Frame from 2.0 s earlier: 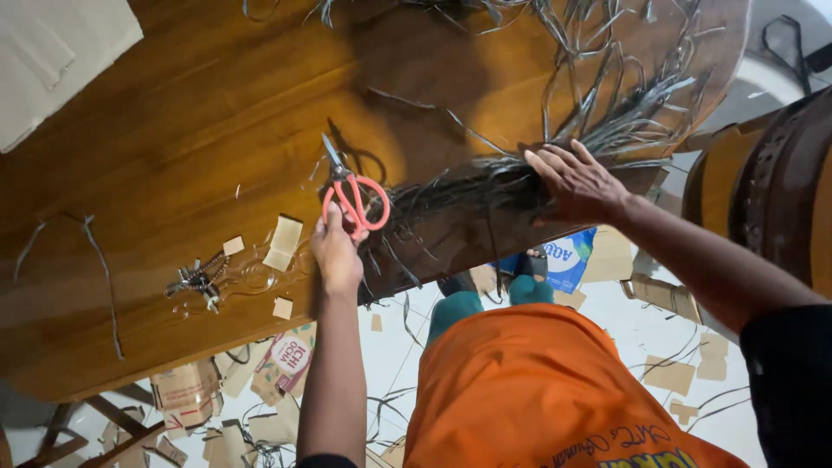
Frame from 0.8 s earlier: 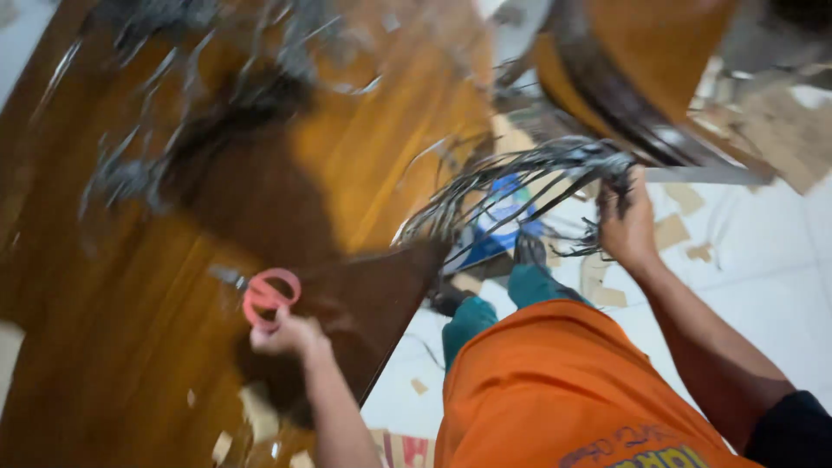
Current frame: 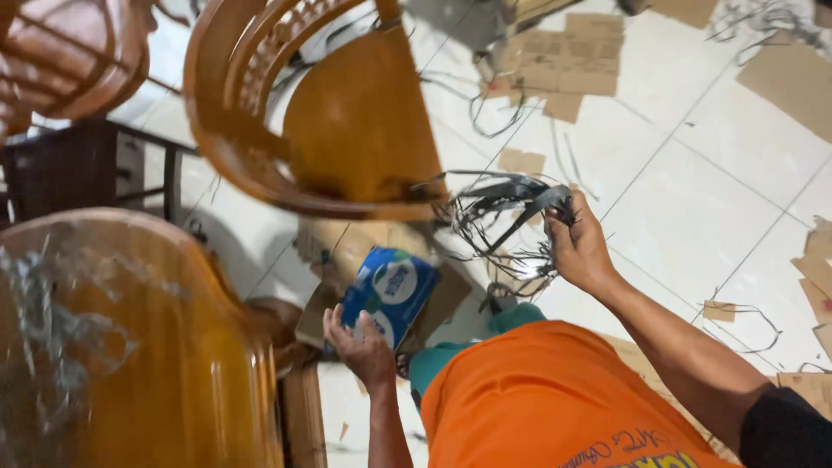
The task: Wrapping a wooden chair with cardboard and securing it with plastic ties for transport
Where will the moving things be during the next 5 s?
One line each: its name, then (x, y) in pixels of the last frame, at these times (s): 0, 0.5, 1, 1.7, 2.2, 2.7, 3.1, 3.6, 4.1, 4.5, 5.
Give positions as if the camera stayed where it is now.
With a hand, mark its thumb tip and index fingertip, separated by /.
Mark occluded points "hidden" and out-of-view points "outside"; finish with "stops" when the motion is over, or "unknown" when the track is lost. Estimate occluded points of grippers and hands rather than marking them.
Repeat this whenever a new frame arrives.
bundle of gray plastic ties: (507, 208) (659, 145) (711, 11) outside outside outside stops
left hand: (359, 316)/(341, 307) (400, 206)/(375, 200) (392, 160)/(380, 155) (418, 127)/(416, 129) outside outside outside outside outside outside outside
right hand: (555, 216)/(551, 212) (740, 109)/(737, 116) outside outside outside outside outside outside outside outside outside

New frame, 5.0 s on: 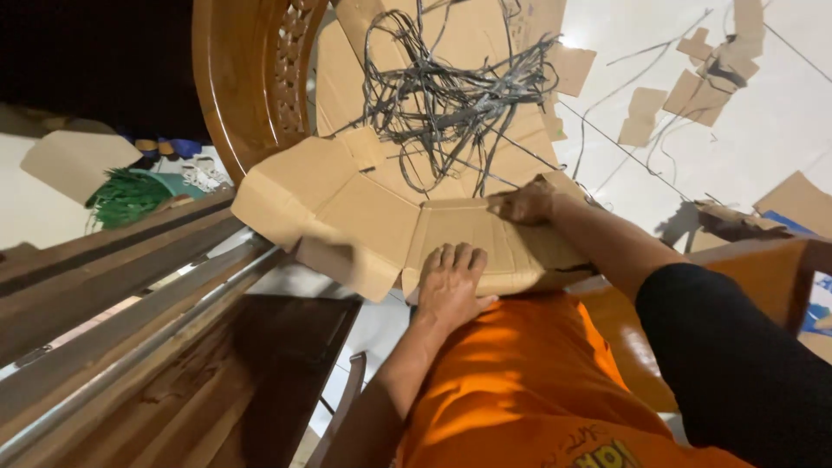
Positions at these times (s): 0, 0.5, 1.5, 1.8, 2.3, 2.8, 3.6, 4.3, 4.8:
creased cardboard strip with flaps: (432, 238) (431, 247) (437, 254) (436, 253) (435, 252) (434, 249) (430, 235) (431, 221) (437, 214)
left hand: (493, 300)/(481, 254) (490, 290)/(485, 249) (483, 248)/(479, 247) (482, 245)/(477, 247) (467, 282)/(447, 246) (428, 297)/(410, 293) (421, 249)/(421, 247) (423, 248)/(431, 245) (428, 258)/(436, 254)
right hand: (493, 210)/(486, 198) (476, 211)/(497, 211) (489, 213)/(495, 197) (476, 203)/(509, 212) (511, 210)/(512, 207) (488, 207)/(506, 211) (510, 183)/(500, 189) (461, 182)/(473, 203) (456, 162)/(476, 193)

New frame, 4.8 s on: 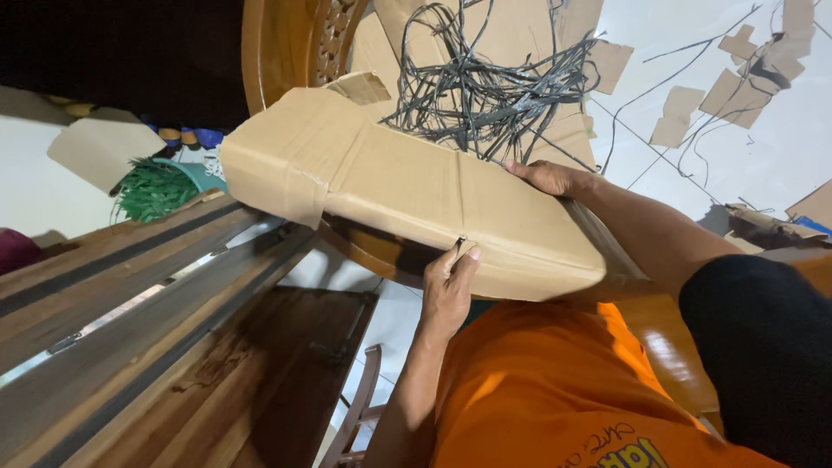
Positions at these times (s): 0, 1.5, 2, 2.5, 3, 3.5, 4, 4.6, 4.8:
creased cardboard strip with flaps: (465, 211) (463, 249) (464, 238) (467, 262) (465, 262) (451, 260) (449, 256) (470, 255) (479, 256)
left hand: (472, 260)/(479, 256) (468, 296)/(468, 282) (470, 289)/(467, 278) (459, 299)/(460, 300) (371, 245)/(327, 240) (345, 240)/(333, 244) (337, 246)/(334, 239) (357, 248)/(356, 242) (370, 248)/(368, 242)
right hand: (500, 161)/(515, 193) (425, 189)/(437, 184) (434, 161)/(448, 169) (441, 207)/(444, 210) (424, 206)/(425, 200) (404, 193)/(412, 164) (399, 168)/(404, 143) (389, 139)/(381, 141) (385, 158)/(380, 157)

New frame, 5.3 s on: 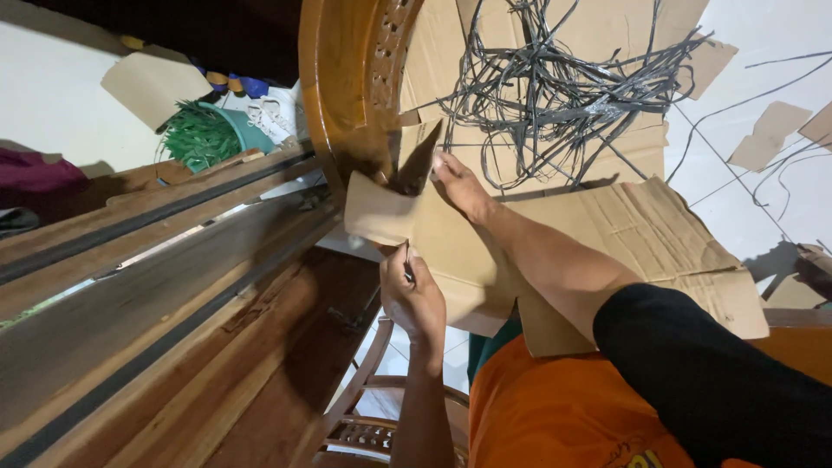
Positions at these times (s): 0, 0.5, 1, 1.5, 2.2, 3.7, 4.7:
creased cardboard strip with flaps: (526, 273) (518, 265) (530, 259) (533, 269) (532, 272) (517, 259) (502, 260)
left hand: (410, 253)/(408, 246) (404, 251)/(382, 239) (409, 252)/(386, 240) (407, 253)/(388, 242) (556, 335)/(586, 319) (568, 339)/(579, 292) (569, 341)/(581, 287)
right hand: (433, 159)/(430, 153) (426, 194)/(435, 184) (541, 219)/(551, 211) (603, 246)/(593, 231) (610, 249)/(606, 237) (676, 208)/(671, 193) (620, 233)/(625, 219)

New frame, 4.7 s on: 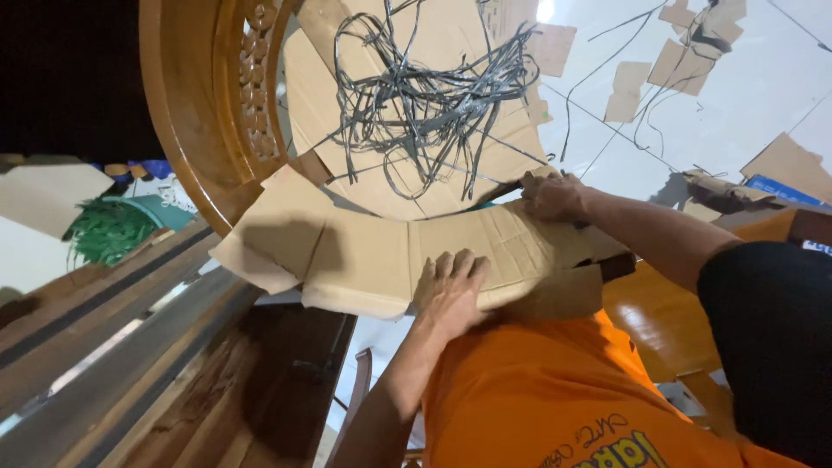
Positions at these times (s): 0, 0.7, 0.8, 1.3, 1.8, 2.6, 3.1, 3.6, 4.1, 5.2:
creased cardboard strip with flaps: (422, 260) (414, 257) (414, 259) (410, 263) (409, 267) (423, 285) (417, 275) (414, 268) (419, 264) (419, 263)
single gray plastic tie: hidden hidden (417, 150) (406, 164) (509, 188) (510, 302) (500, 293) (500, 282) (491, 268) (491, 274)
left hand: (488, 314)/(485, 263) (468, 285)/(484, 271) (466, 293)/(486, 272) (452, 272)/(455, 279) (481, 310)/(475, 276) (480, 317)/(495, 270) (480, 320)/(496, 272) (477, 314)/(492, 269) (495, 273)/(497, 253) (513, 205)/(489, 216)
right hand: (521, 206)/(525, 193) (416, 164)/(413, 168) (414, 158)/(418, 151) (398, 177)/(393, 179) (515, 233)/(501, 223) (509, 367)/(498, 375) (497, 352)/(495, 368) (539, 318)/(544, 307) (498, 314)/(501, 284) (489, 301)/(491, 289)

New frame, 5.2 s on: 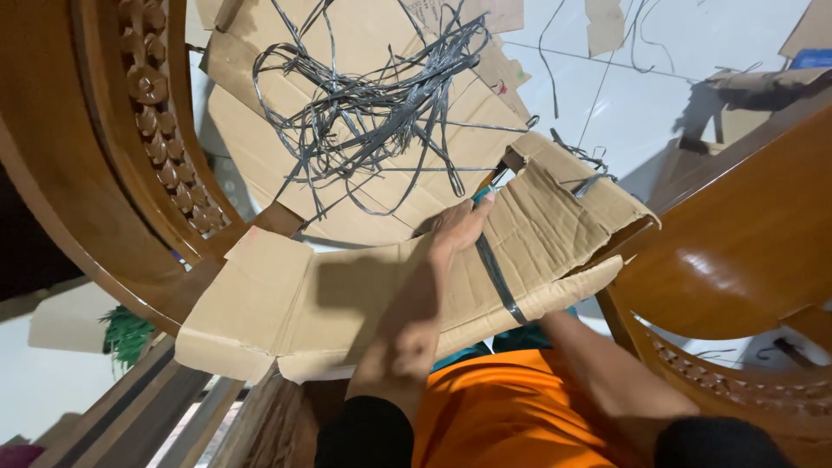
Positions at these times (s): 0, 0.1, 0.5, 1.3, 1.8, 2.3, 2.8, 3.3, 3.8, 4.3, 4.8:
creased cardboard strip with flaps: (410, 289) (409, 289) (407, 292) (411, 332) (408, 337) (407, 346) (405, 343) (407, 354) (406, 351) (411, 344) (411, 346)
single gray plastic tie: (497, 276) (497, 276) (493, 280) (509, 306) (525, 330) (532, 345) (521, 327) (527, 319) (525, 318) (535, 314) (550, 330)
left hand: (492, 193)/(475, 211) (492, 194)/(474, 212) (491, 194)/(474, 211) (519, 347)/(534, 325) (532, 339)/(530, 327) (527, 341)/(531, 334) (523, 341)/(520, 338) (531, 335)/(519, 339) (527, 321)/(518, 327) (535, 314)/(527, 311) (549, 325)/(549, 317)
right hand: (505, 306)/(504, 291) (498, 301)/(499, 287) (496, 290)/(498, 281) (530, 347)/(531, 343) (538, 367)/(551, 377) (532, 406)/(530, 402) (541, 340)/(537, 328) (522, 334)/(535, 327) (535, 335)/(536, 335) (556, 326)/(551, 325) (579, 341)/(577, 345)

